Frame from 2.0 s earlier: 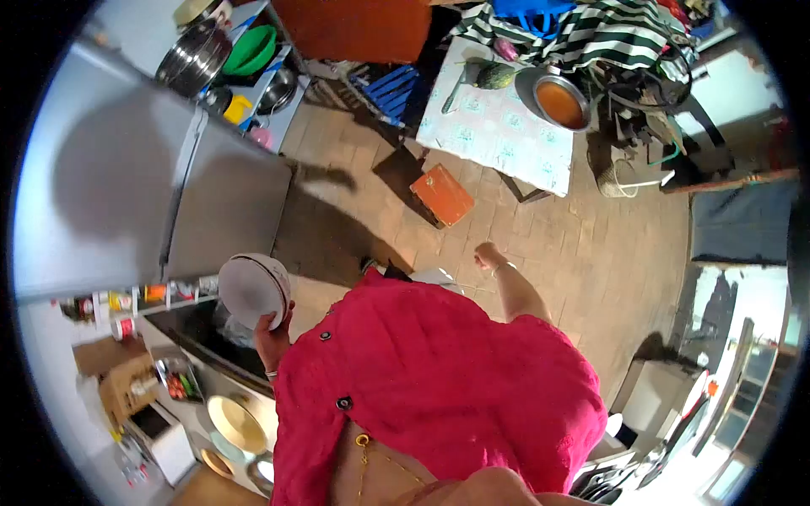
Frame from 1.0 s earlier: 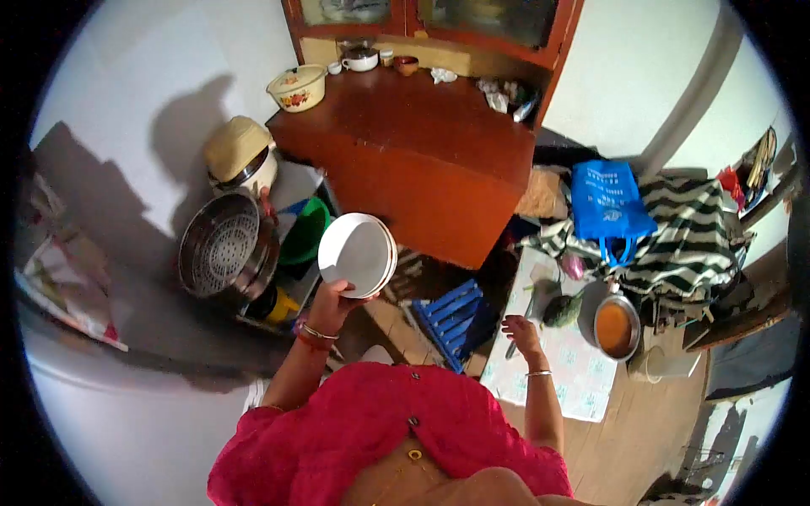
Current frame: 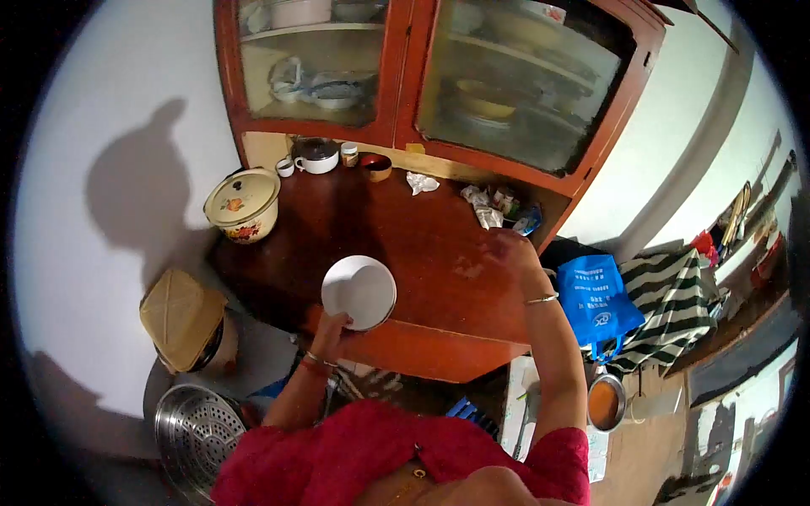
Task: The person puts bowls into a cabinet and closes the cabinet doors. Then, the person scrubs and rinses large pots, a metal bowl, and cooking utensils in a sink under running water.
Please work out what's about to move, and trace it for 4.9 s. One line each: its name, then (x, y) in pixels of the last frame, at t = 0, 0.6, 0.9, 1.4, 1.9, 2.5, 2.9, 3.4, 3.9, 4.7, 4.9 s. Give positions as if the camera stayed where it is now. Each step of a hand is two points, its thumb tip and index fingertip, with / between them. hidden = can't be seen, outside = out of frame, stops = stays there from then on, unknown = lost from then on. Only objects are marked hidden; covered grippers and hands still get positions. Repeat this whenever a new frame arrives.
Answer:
stack of white bowls: (358, 292) (366, 252) (369, 230) (394, 242) (402, 247) (403, 244) (420, 228) (485, 86) (500, 75) (477, 79) (481, 80)
wide red-framed glass cabinet door: (521, 82) (519, 66) (523, 73) (551, 94) (643, 178) (668, 189) stops
left hand: (350, 318)/(351, 297) (356, 275)/(354, 255) (362, 248)/(361, 237) (386, 260)/(393, 247) (392, 259)/(399, 254) (385, 249)/(385, 253) (383, 240)/(392, 241) (386, 269)/(390, 270) stops
right hand: (498, 235)/(490, 229) (473, 149)/(465, 154) (474, 152)/(468, 159) (501, 200)/(484, 199) (558, 288)/(547, 269) (427, 258)/(435, 268) (443, 249)/(443, 248) (522, 110)/(511, 116) (516, 96)/(520, 92) (500, 87)/(504, 93) (507, 92)/(507, 98)

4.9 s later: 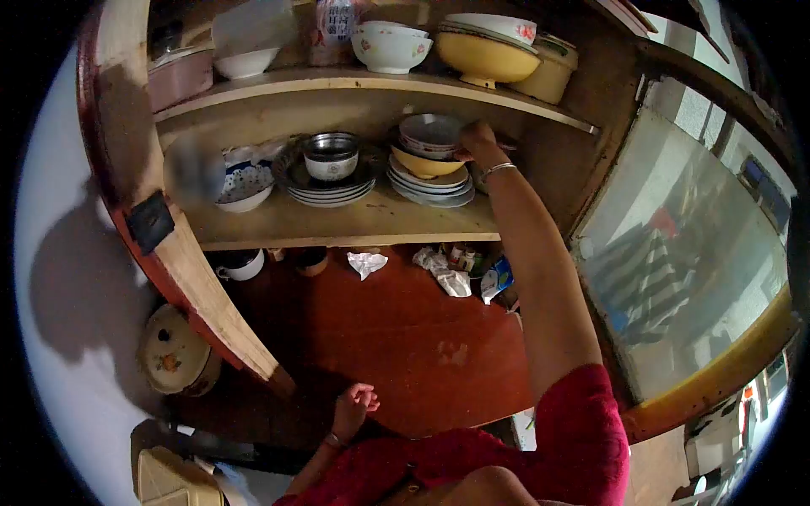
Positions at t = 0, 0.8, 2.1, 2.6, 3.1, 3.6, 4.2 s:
wide red-framed glass cabinet door: (677, 240) (677, 240) (677, 240) (688, 253) (609, 199) (497, 111) (489, 127)
red-framed glass cabinet door with pale edge strip: (139, 202) (139, 202) (139, 202) (130, 242) (123, 224) (175, 145) (198, 110)
left hand: (368, 391)/(372, 390) (370, 393)/(374, 390) (369, 396)/(373, 393) (293, 412)/(281, 396) (328, 386)/(281, 356) (361, 298)/(317, 269) (355, 255)/(333, 226)
right hand: (457, 137)/(458, 146) (448, 141)/(458, 138) (481, 239)/(484, 233) (600, 389)/(607, 382) (505, 380)/(483, 371) (396, 271)/(392, 268) (390, 246)/(379, 253)

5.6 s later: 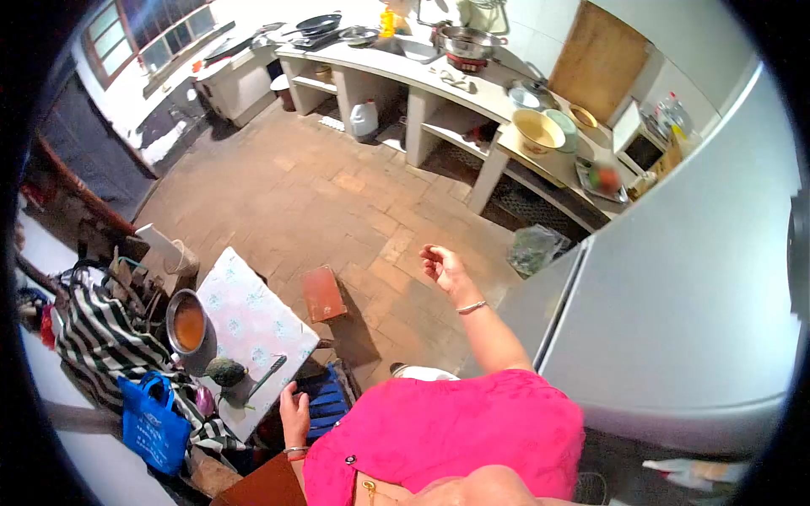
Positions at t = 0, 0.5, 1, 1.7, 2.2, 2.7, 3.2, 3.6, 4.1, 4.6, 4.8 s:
white dishcloth: (452, 80) (452, 80) (452, 80) (452, 80) (443, 71) (486, 79) stops
left hand: (303, 396)/(293, 385) (338, 346)/(336, 339) (403, 183)/(402, 177) (369, 98)/(371, 96) (386, 66)/(387, 65) (425, 34)/(425, 32) (438, 27)/(434, 30) (436, 33)/(437, 33) (423, 33)/(424, 34) (394, 47)/(395, 51) (377, 53)/(377, 56)
right hand: (432, 250)/(425, 249) (488, 222)/(483, 221) (507, 164)/(502, 163) (450, 89)/(447, 90) (445, 74)/(444, 68) (482, 79)/(485, 77) (482, 43)/(487, 50) (475, 43)/(480, 49) (459, 47)/(468, 56) (467, 29)/(465, 33) (451, 22)/(448, 27)

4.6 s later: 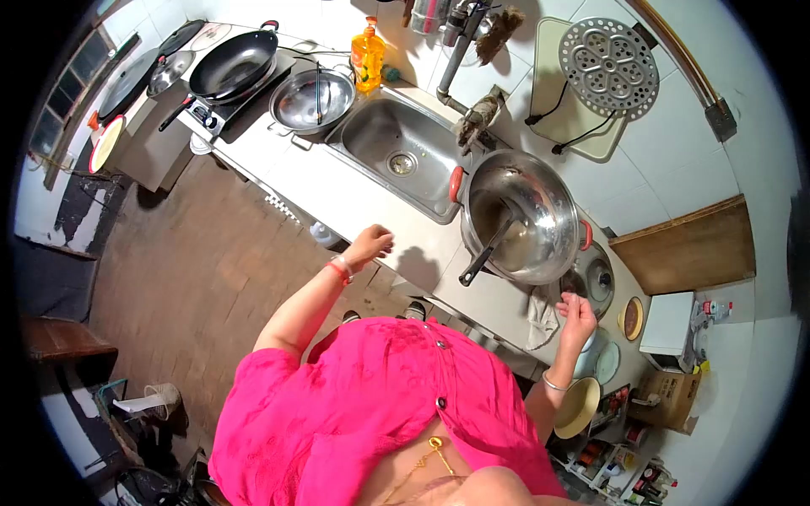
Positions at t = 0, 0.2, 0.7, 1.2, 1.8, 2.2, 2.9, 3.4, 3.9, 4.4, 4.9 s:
steel wool scrubber: hidden hidden hidden hidden hidden hidden hidden hidden hidden (552, 204) (512, 231)
left hand: (393, 234)/(394, 235) (352, 233)/(353, 232) (342, 230)/(342, 225) (347, 215)/(348, 209) (342, 174)/(346, 172) (329, 184)/(332, 182) (336, 186)/(339, 185) (331, 193)/(333, 190) (340, 186)/(341, 184) (359, 195)/(364, 194) (471, 209)/(478, 200)
right hand: (575, 295)/(565, 296) (554, 273)/(543, 277) (524, 207)/(523, 196) (501, 124)/(501, 120) (509, 34)/(512, 34) (508, 44)/(516, 47) (493, 127)/(503, 115) (484, 150)/(489, 151) (510, 137)/(518, 130) (550, 202)/(553, 200) (504, 248)/(499, 234)

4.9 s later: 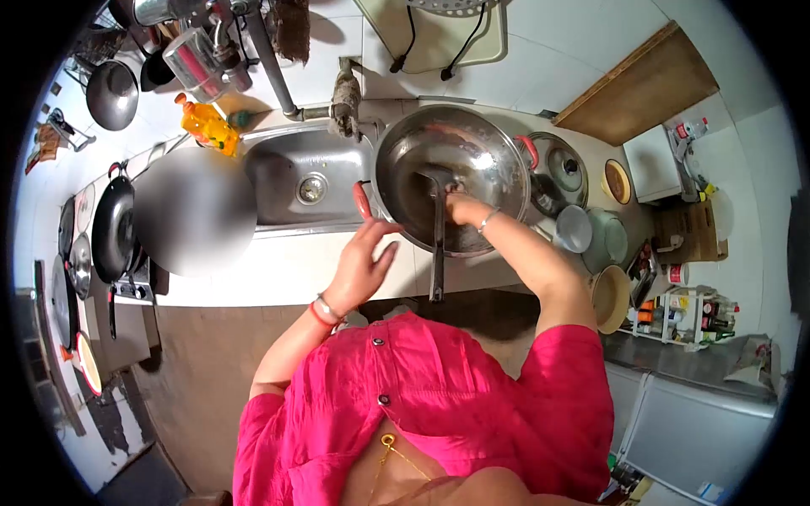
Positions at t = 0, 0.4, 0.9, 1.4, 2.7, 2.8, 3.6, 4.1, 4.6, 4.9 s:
metal ladle with black handle: (439, 228) (437, 198) (415, 190) (407, 197) (430, 212) (433, 212) (440, 189) (408, 181) (395, 184) (397, 193)
steel wool scrubber: (452, 190) (470, 183) (451, 185) (460, 181) (487, 145) (489, 159) (453, 190) (434, 185) (447, 167) (470, 165)
left hand: (392, 245)/(393, 229) (446, 241)/(444, 210) (414, 222)/(416, 194) (409, 214)/(407, 202) (411, 253)/(406, 261) (415, 249)/(411, 258) (434, 224)/(438, 225) (389, 224)/(387, 203) (374, 229)/(375, 209) (372, 241)/(375, 218)
right hand: (454, 212)/(441, 199) (483, 205)/(466, 186) (475, 214)/(455, 193) (466, 198)/(460, 185) (476, 143)/(476, 134) (482, 135)/(482, 125) (452, 166)/(449, 165) (427, 209)/(426, 184) (452, 191)/(437, 171) (484, 182)/(467, 171)

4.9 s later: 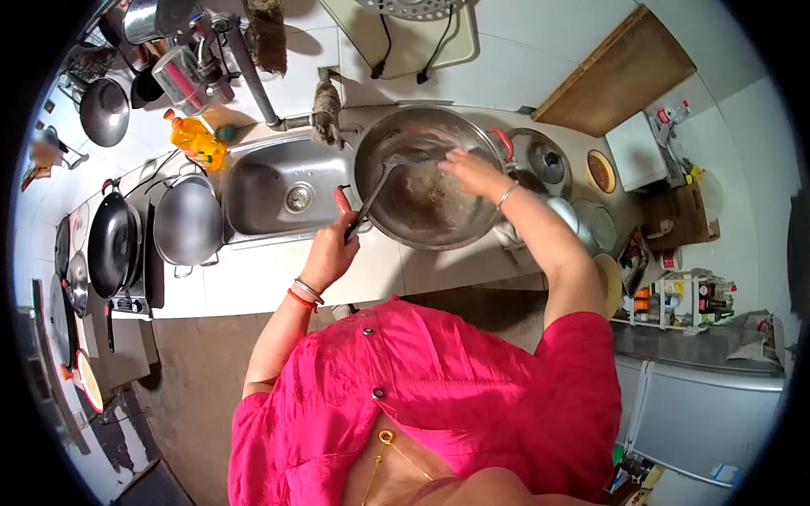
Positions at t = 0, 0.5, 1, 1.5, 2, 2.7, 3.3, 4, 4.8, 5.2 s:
metal ladle with black handle: (376, 192) (382, 206) (396, 205) (379, 200) (394, 204) (404, 198) (402, 208) (406, 203) stops
steel wool scrubber: (445, 162) (459, 196) (437, 195) (420, 194) hidden hidden hidden hidden (394, 209) (424, 171)
left hand: (353, 239)/(355, 217) (367, 242)/(374, 246) (385, 232)/(391, 229) (360, 244)/(363, 224) (377, 241)/(384, 214) (379, 241)/(380, 214) (383, 240)/(387, 214) (390, 241)/(390, 213) (386, 233)/(383, 223) (381, 238)/(381, 219)
right hand: (462, 177)/(444, 168) (437, 150)/(435, 142) (431, 149)/(418, 148) (434, 208)/(415, 187) (396, 173)/(391, 161) (394, 165)/(393, 166) (393, 176)/(394, 174) (417, 166)/(426, 155) (414, 208)/(408, 204) (435, 168)/(431, 165)

